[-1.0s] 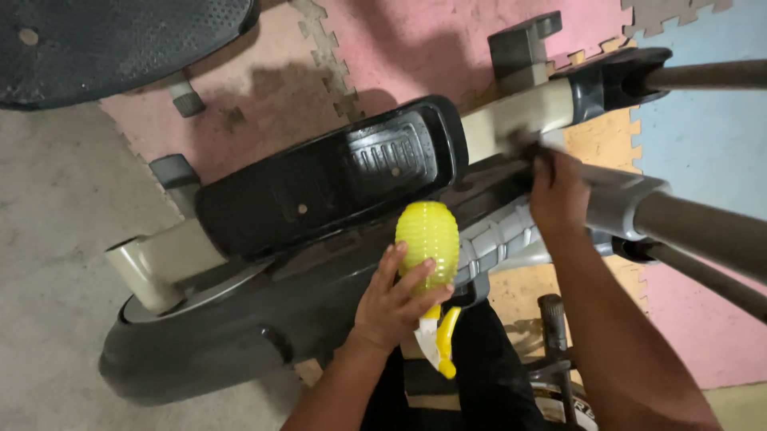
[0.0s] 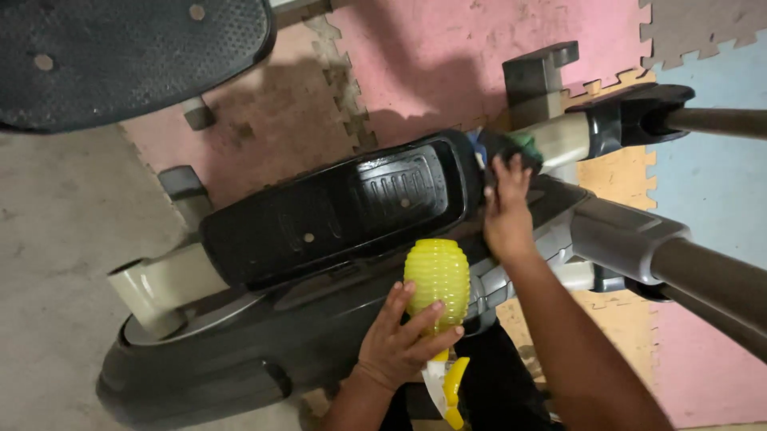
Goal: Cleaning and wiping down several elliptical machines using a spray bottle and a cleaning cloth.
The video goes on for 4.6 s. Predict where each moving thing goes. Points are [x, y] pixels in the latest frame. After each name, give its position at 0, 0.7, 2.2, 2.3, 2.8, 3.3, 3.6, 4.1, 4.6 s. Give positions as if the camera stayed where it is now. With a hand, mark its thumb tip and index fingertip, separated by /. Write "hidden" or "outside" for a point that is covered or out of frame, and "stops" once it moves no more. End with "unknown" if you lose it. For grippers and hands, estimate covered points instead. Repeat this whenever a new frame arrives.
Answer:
dark cleaning cloth with green and blue patches: [506, 151] [450, 159] [513, 150] [534, 130] [489, 148] [523, 150] [587, 135] [507, 238] [511, 201]
right hand: [486, 193]/[494, 160] [463, 202]/[457, 180] [486, 195]/[491, 160] [530, 174]/[524, 159] [496, 140]/[502, 149] [484, 172]/[513, 149] [560, 141]/[598, 133] [487, 272]/[486, 242] [472, 217]/[477, 212]

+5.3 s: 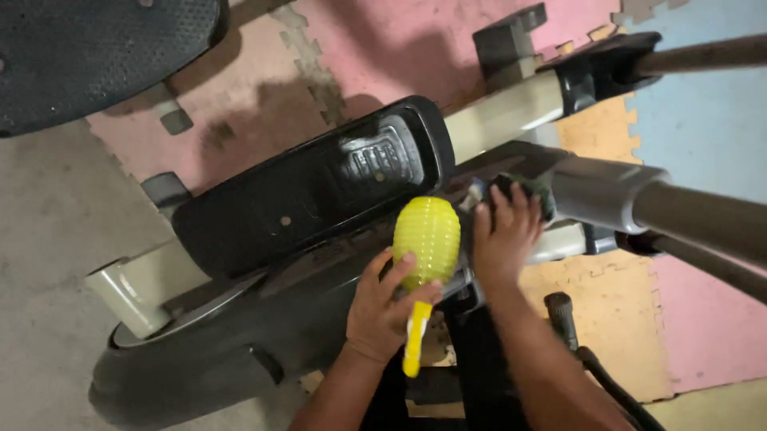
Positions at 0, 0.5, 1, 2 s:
dark cleaning cloth with green and blue patches: [513, 195] [535, 217] [447, 284] hidden
left hand: [435, 297]/[437, 285] [428, 293]/[429, 274] [426, 293]/[426, 272] [432, 292]/[434, 276]
right hand: [479, 208]/[494, 191] [534, 216]/[557, 211] [418, 306]/[453, 287] [479, 261]/[455, 237]

